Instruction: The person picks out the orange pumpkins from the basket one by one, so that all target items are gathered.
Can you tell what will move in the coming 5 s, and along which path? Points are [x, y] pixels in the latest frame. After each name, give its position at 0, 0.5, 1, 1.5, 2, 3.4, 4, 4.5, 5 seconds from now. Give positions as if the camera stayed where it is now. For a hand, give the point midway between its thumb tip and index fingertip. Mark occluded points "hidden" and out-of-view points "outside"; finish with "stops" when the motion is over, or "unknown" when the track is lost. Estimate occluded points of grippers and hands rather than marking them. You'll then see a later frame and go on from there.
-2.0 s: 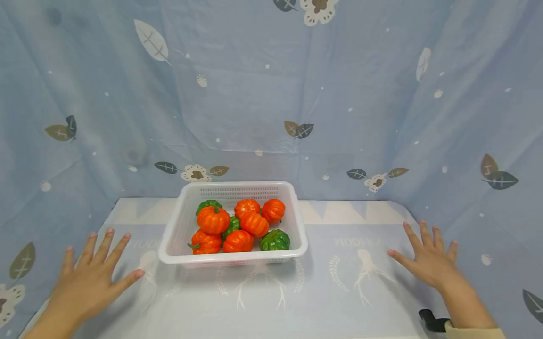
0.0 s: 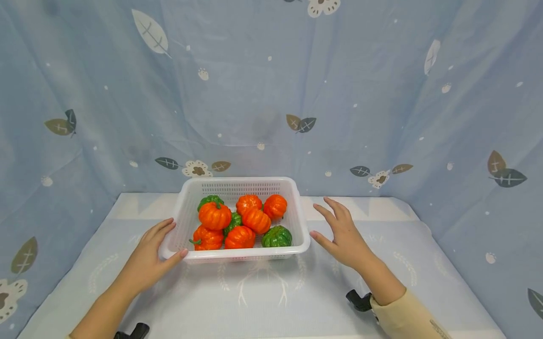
orange pumpkin: [256, 220] [256, 220] [256, 220] [256, 220] [256, 220] [307, 201] [326, 204] [324, 207] [324, 213]
right hand: [310, 220] [280, 216] [263, 215] [254, 217] [253, 218] [309, 202] [324, 204] [322, 208] [324, 213]

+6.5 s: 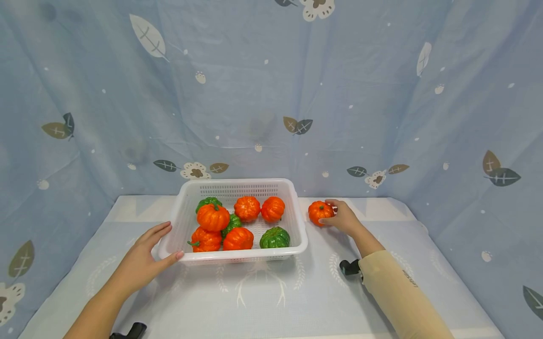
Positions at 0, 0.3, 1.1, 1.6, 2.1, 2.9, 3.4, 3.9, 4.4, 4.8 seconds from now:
orange pumpkin: [273, 210] [273, 210] [273, 210] [271, 210] [271, 210] [276, 199] [300, 197] [335, 205] [357, 214] [364, 217]
right hand: [320, 210] [318, 209] [282, 203] [268, 206] [267, 207] [273, 198] [299, 196] [332, 200] [354, 208] [360, 212]

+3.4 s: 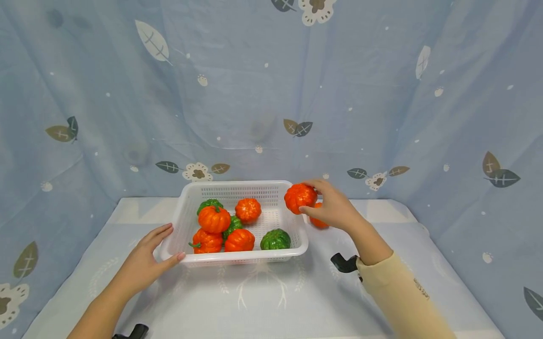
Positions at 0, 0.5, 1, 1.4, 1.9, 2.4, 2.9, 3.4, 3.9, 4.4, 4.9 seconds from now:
orange pumpkin: [300, 199] [335, 206] [357, 215] [364, 219] [360, 222] [354, 221] [354, 221] [354, 216] [349, 217] stops
right hand: [299, 197] [332, 201] [354, 209] [360, 214] [354, 216] [357, 212] [354, 214] [357, 210] [353, 209] [349, 213] [348, 215]

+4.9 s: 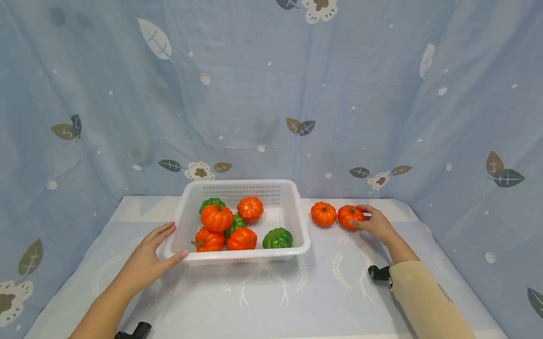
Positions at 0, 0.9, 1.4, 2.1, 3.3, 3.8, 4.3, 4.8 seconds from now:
orange pumpkin: [242, 240] [242, 240] [242, 240] [242, 240] [242, 240] [242, 240] [244, 238] [258, 220]
right hand: [350, 214] [353, 211] [343, 207] [286, 216] [237, 233] [237, 238] [241, 235] [259, 216]

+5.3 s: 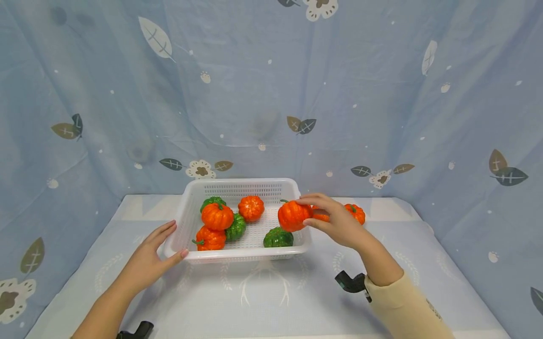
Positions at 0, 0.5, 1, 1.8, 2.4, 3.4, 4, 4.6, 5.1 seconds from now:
orange pumpkin: [294, 216] [338, 215] [373, 208] [378, 207] [377, 210] [377, 215] stops
right hand: [298, 214] [343, 214] [376, 208] [379, 206] [377, 206] [379, 216] [380, 214] [373, 209] [339, 205]

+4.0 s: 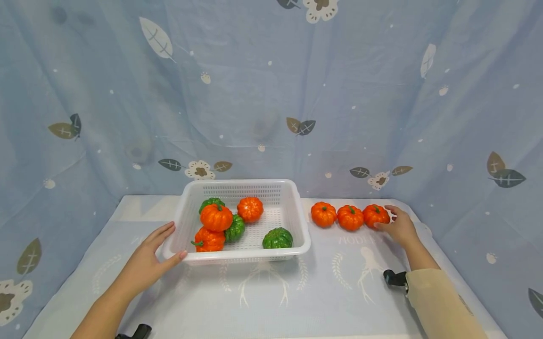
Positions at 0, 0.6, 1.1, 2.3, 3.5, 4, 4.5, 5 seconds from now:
orange pumpkin: [216, 218] [216, 218] [216, 218] [216, 218] [217, 217] [217, 214] [229, 211] [263, 203]
right hand: [378, 216] [372, 210] [338, 206] [237, 214] [215, 215] [216, 212] [227, 211] [261, 204]

